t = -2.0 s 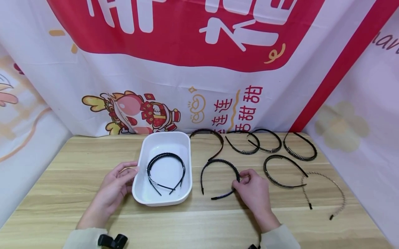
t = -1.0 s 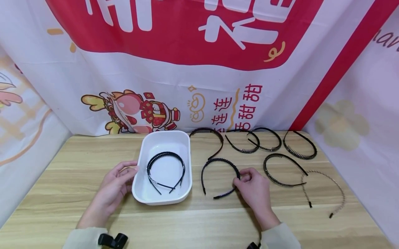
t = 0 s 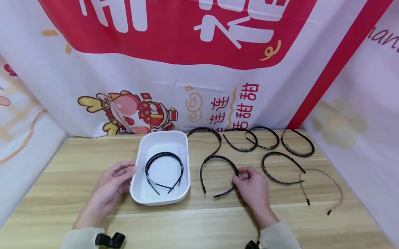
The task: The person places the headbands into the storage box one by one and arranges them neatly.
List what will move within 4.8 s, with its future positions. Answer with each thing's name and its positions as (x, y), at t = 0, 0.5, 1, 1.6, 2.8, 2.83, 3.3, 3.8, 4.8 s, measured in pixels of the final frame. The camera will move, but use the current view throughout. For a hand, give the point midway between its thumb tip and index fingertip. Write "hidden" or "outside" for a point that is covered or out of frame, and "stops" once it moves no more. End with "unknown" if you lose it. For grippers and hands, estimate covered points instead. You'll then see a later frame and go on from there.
black toothed headband: (219, 175) (220, 175) (219, 174) (213, 162) (195, 159) (195, 159) (180, 161) (169, 161) (162, 167)
right hand: (233, 174) (232, 174) (233, 173) (226, 159) (209, 154) (208, 154) (195, 150) (182, 147) (175, 152)

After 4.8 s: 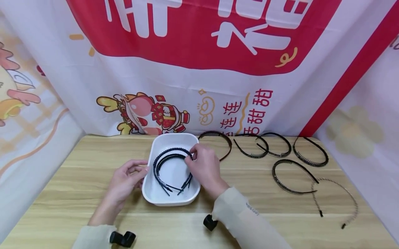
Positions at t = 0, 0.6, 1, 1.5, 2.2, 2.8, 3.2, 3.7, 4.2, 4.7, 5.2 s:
right hand: (186, 155) (185, 155) (185, 158) (185, 158) (186, 159) (182, 154) (185, 150) (199, 156) (222, 161) (254, 157) (284, 158)

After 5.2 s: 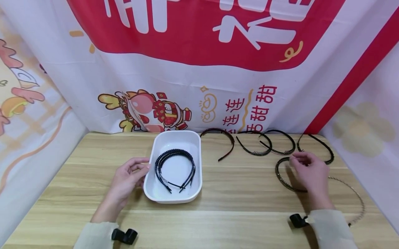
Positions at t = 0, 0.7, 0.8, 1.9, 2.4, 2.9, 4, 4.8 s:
black comb-tooth headband: (297, 174) (300, 175) (300, 175) (301, 176) (296, 177) (291, 178) (286, 179) (278, 178)
right hand: (288, 156) (303, 157) (305, 158) (307, 162) (305, 163) (295, 165) (291, 167) (285, 167)

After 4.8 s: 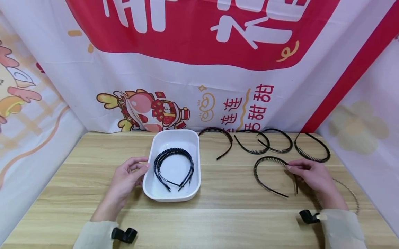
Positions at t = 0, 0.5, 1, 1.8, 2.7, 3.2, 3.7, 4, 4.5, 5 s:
black comb-tooth headband: (276, 176) (273, 174) (268, 172) (266, 163) (254, 154) (232, 151) (213, 149) (204, 151) (186, 157) (176, 159)
right hand: (282, 165) (279, 164) (275, 162) (276, 153) (265, 143) (243, 138) (222, 135) (213, 138) (197, 144) (188, 147)

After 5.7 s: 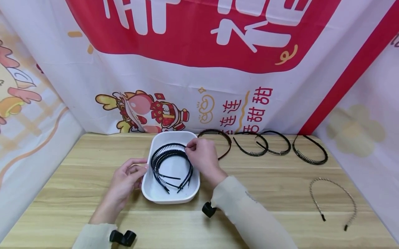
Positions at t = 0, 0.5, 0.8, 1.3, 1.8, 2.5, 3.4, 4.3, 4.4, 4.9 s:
right hand: (184, 148) (184, 149) (184, 150) (183, 150) (183, 151) (184, 154) (181, 151) (191, 152) (192, 152) (202, 155)

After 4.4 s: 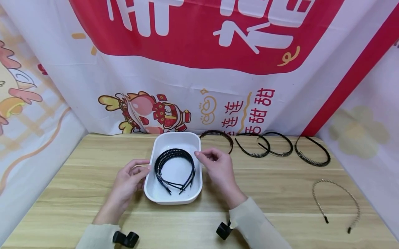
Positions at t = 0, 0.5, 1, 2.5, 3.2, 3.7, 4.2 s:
right hand: (194, 153) (204, 156) (219, 160) (245, 165) (269, 166) (291, 169) (320, 179)

